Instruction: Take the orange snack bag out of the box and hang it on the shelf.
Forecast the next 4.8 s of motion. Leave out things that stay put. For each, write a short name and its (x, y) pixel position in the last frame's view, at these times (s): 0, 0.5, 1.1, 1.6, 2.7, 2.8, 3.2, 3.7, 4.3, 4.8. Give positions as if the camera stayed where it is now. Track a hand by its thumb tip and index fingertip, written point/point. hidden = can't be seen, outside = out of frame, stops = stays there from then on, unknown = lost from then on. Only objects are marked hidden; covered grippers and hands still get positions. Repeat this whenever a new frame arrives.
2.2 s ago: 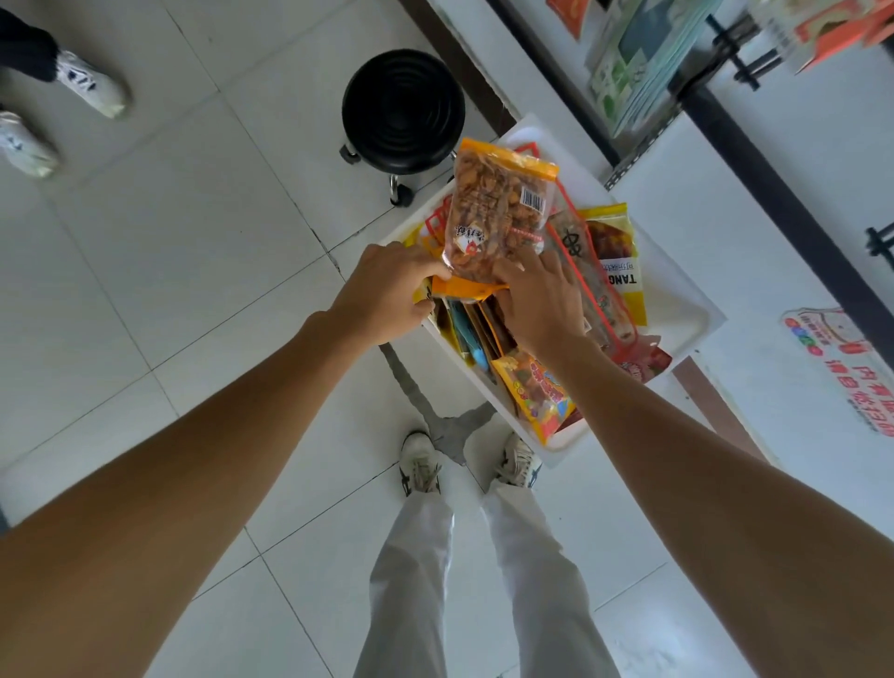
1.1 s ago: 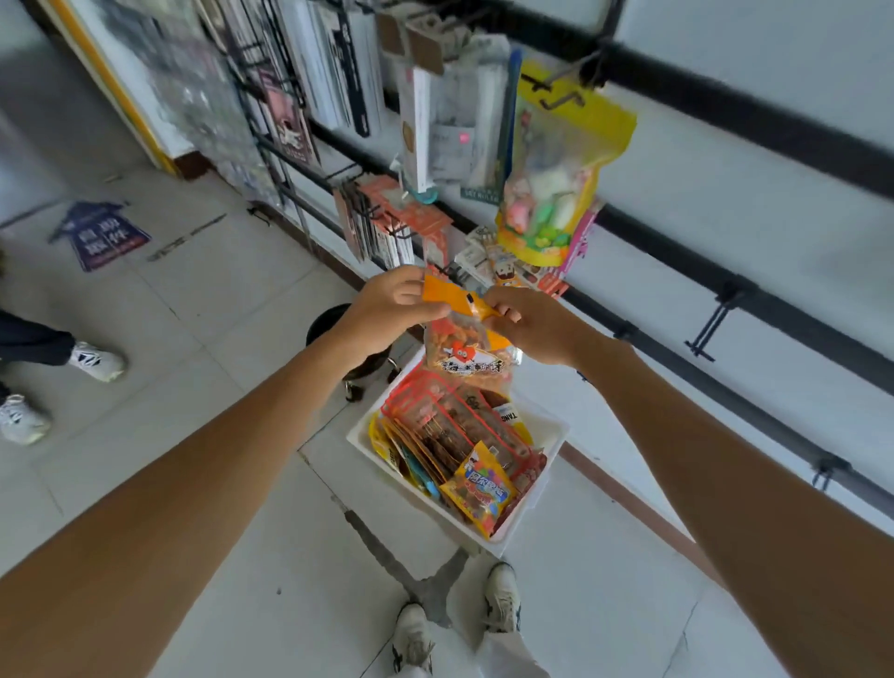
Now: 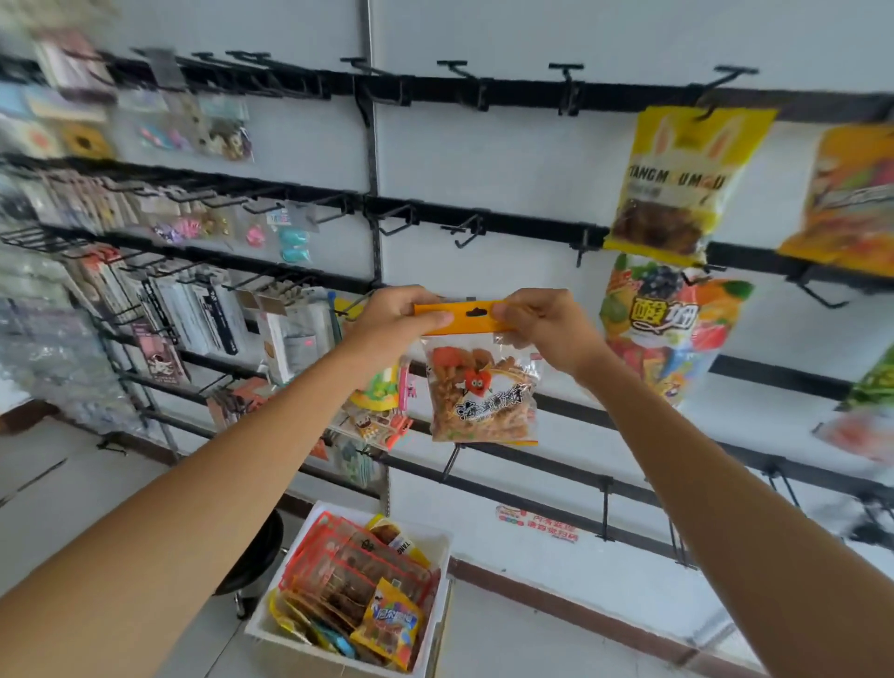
clear snack bag with orange trim: (481, 375) (609, 331) (741, 269) (690, 244) (558, 226) (555, 223) (558, 216) (554, 232) (544, 205) (539, 220)
left hand: (449, 316)/(447, 313) (631, 233)/(625, 234) (855, 92)/(868, 79) (724, 76)/(727, 69) (536, 110)/(534, 97) (543, 95)/(538, 97) (550, 83)/(547, 84) (551, 99)/(550, 99) (526, 102)/(528, 76) (524, 112)/(521, 93)
right hand: (498, 308)/(499, 329) (732, 212)/(699, 219) outside (843, 32)/(825, 64) (572, 90)/(564, 103) (577, 93)/(572, 106) (579, 81)/(574, 101) (582, 100)/(575, 114) (579, 89)/(578, 101) (570, 134)/(570, 128)

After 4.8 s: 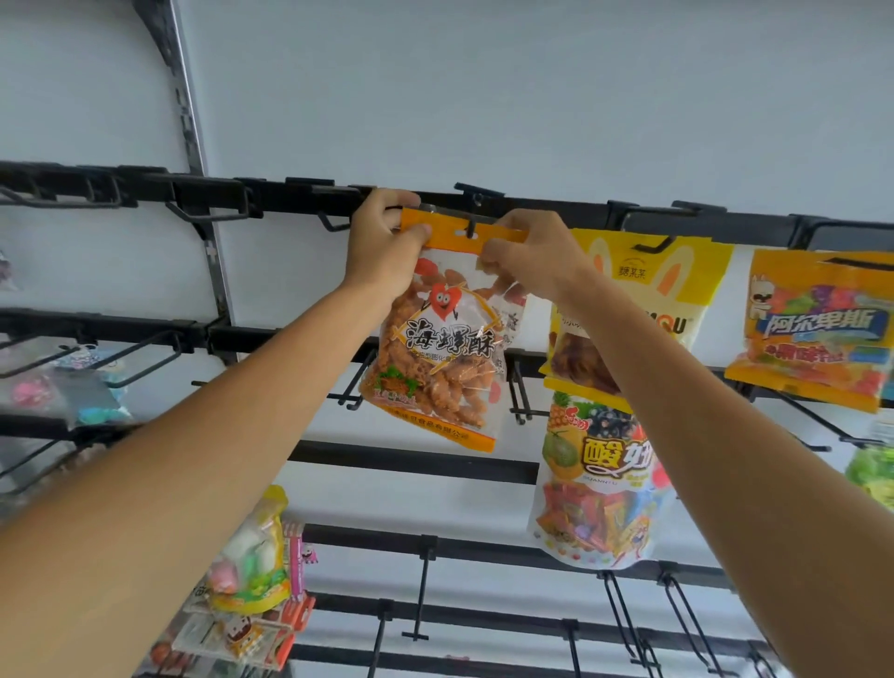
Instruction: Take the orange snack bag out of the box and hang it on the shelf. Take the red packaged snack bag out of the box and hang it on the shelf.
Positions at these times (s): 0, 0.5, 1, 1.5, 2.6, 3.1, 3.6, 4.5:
clear snack bag with orange trim: (450, 333) (458, 311) (459, 333) stops
left hand: (422, 226)/(415, 203) (429, 253)/(426, 234) (436, 339)/(439, 309) (452, 450)/(464, 409) outside outside outside outside
right hand: (485, 256)/(484, 248) (493, 252)/(496, 241) (519, 301)/(542, 280) (521, 443)/(526, 402) outside outside outside outside

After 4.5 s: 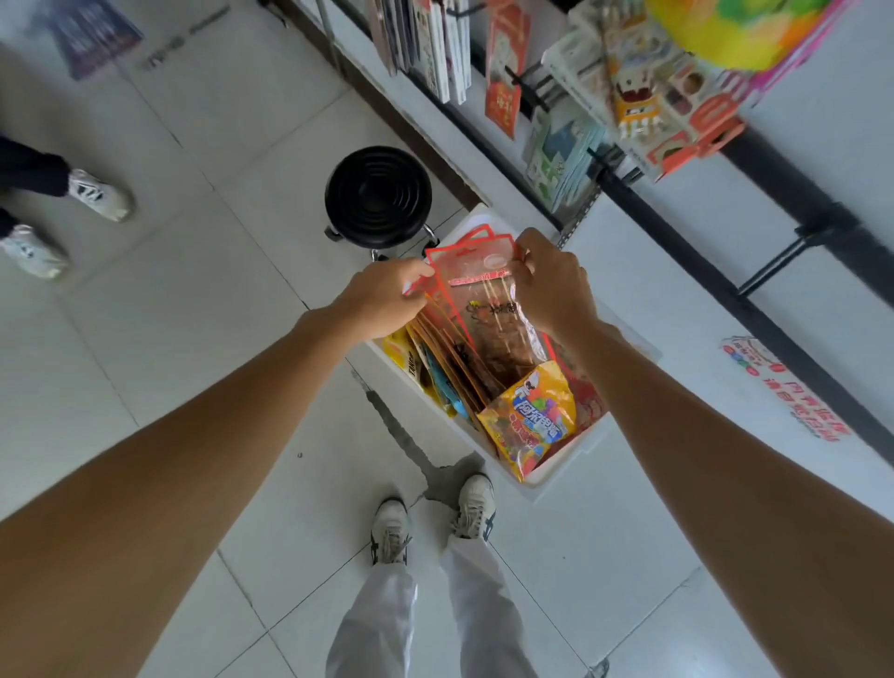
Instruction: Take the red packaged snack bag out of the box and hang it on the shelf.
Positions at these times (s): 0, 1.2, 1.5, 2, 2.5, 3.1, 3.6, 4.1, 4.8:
red-bordered skewer snack packet: (489, 310) (731, 190) outside hidden hidden hidden hidden hidden hidden
left hand: (424, 293)/(430, 272) (616, 132)/(586, 146) (822, 190)/(757, 189) unknown

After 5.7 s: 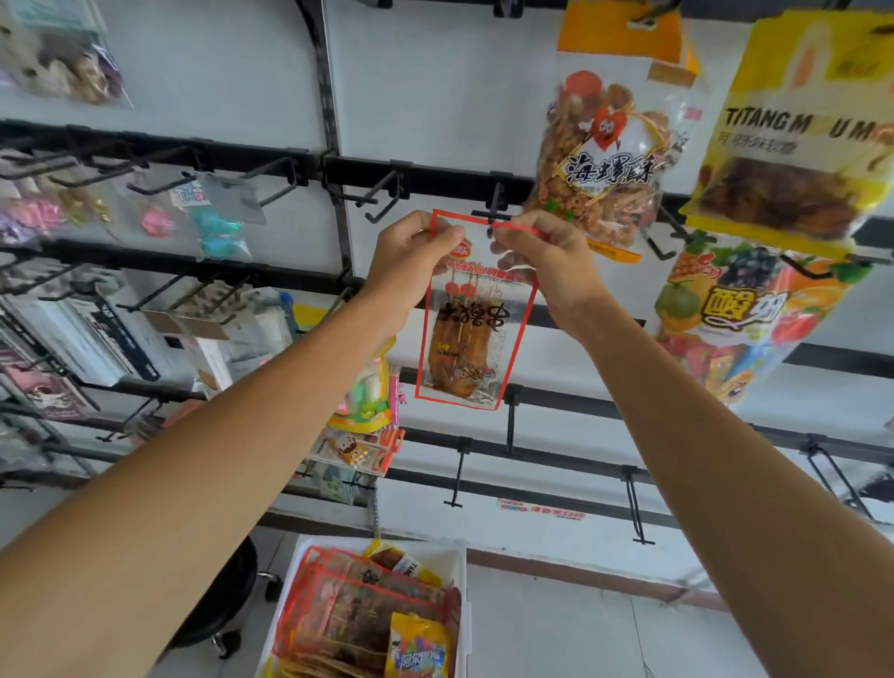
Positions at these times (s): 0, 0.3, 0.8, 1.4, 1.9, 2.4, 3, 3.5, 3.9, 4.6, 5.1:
red-bordered skewer snack packet: (474, 313) (473, 307) (471, 289) (488, 302) stops
red-bordered skewer snack packet: hidden hidden hidden hidden hidden hidden hidden (351, 611) (351, 611) (337, 607) (326, 577)
left hand: (458, 233)/(457, 238) (460, 233)/(458, 236) (460, 228)/(460, 225) (449, 350)/(443, 309) (414, 404)/(424, 383) (330, 589)/(335, 560) (277, 677)/(288, 651) (281, 622)/(286, 605) (285, 622)/(294, 610) (282, 621)/(292, 609) (260, 594)/(273, 580)
right hand: (499, 236)/(501, 239) (503, 231)/(502, 235) (507, 226)/(511, 251) (517, 347)/(539, 337) (458, 411)/(468, 380) (382, 583)/(383, 529) (326, 671)/(336, 628) (326, 607)/(328, 581) (336, 597)/(340, 568) (328, 582)/(328, 580) (317, 545)/(311, 547)

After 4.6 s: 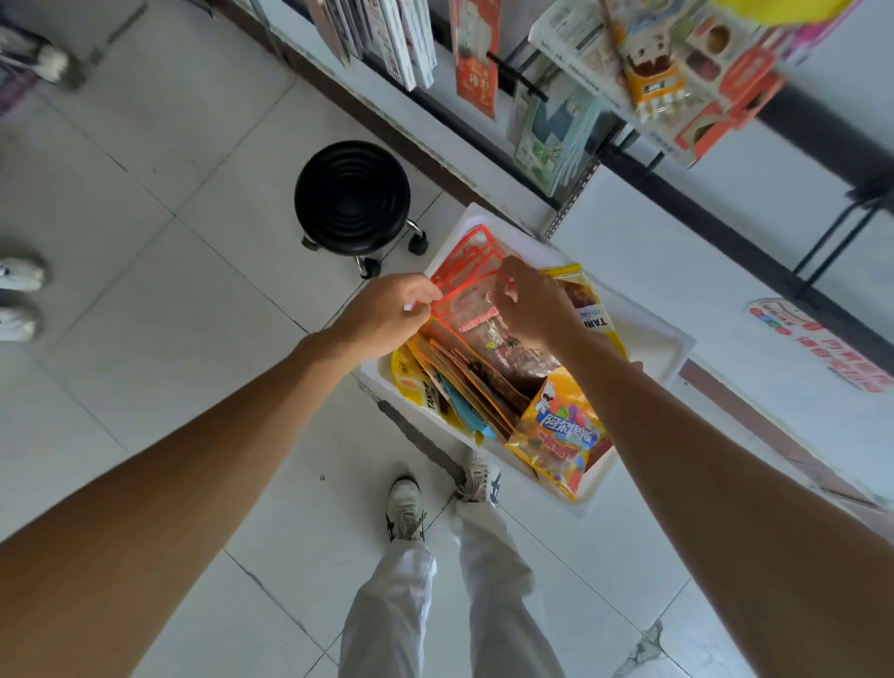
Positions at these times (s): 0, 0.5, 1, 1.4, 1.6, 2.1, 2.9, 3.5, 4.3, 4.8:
red-bordered skewer snack packet: (496, 324) (522, 299) hidden hidden hidden hidden hidden hidden hidden hidden
left hand: (425, 305)/(441, 296) (409, 270)/(434, 257) (251, 96)/(345, 109) unknown
right hand: (495, 289)/(497, 286) (527, 238)/(512, 236) unknown

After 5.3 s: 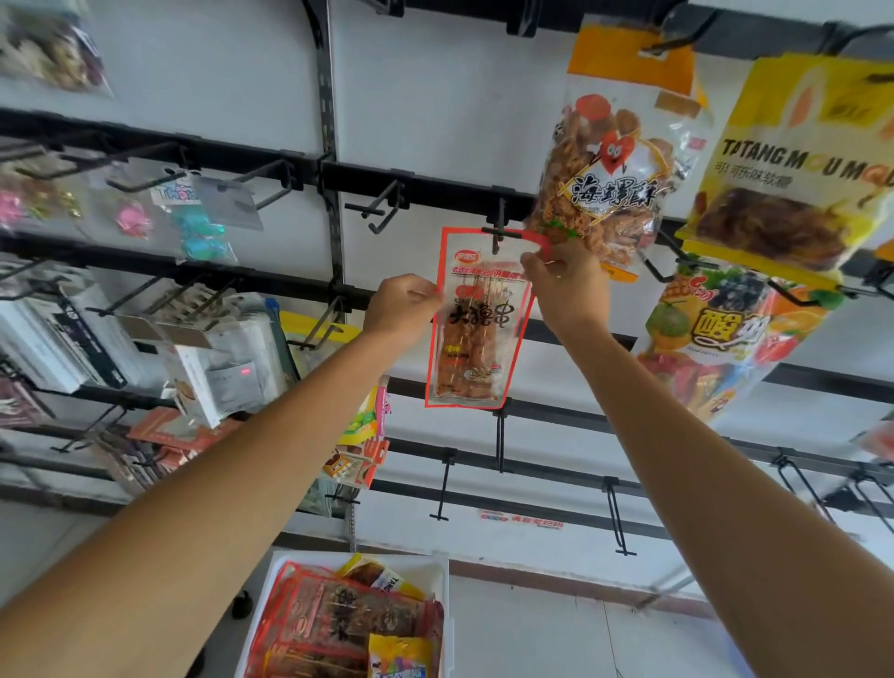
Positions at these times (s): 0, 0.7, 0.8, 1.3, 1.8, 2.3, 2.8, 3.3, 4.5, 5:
red-bordered skewer snack packet: hidden hidden hidden hidden hidden hidden (314, 630) (319, 633) (287, 566) (300, 507)
left hand: (443, 296)/(442, 299) (406, 377)/(413, 352) (383, 382)/(389, 355) (304, 552)/(310, 528) (252, 668)/(254, 631) (252, 661)/(258, 644) (270, 668)/(274, 650) (269, 665)/(274, 654) (224, 621)/(218, 587) (273, 528)/(276, 523)
right hand: (529, 253)/(530, 264) (453, 373)/(460, 344) (428, 381)/(438, 345) (343, 532)/(349, 480) (302, 648)/(309, 606) (295, 639)/(304, 610) (288, 661)/(304, 611) (316, 619)/(316, 614) (322, 514)/(315, 521) (349, 426)/(344, 429)

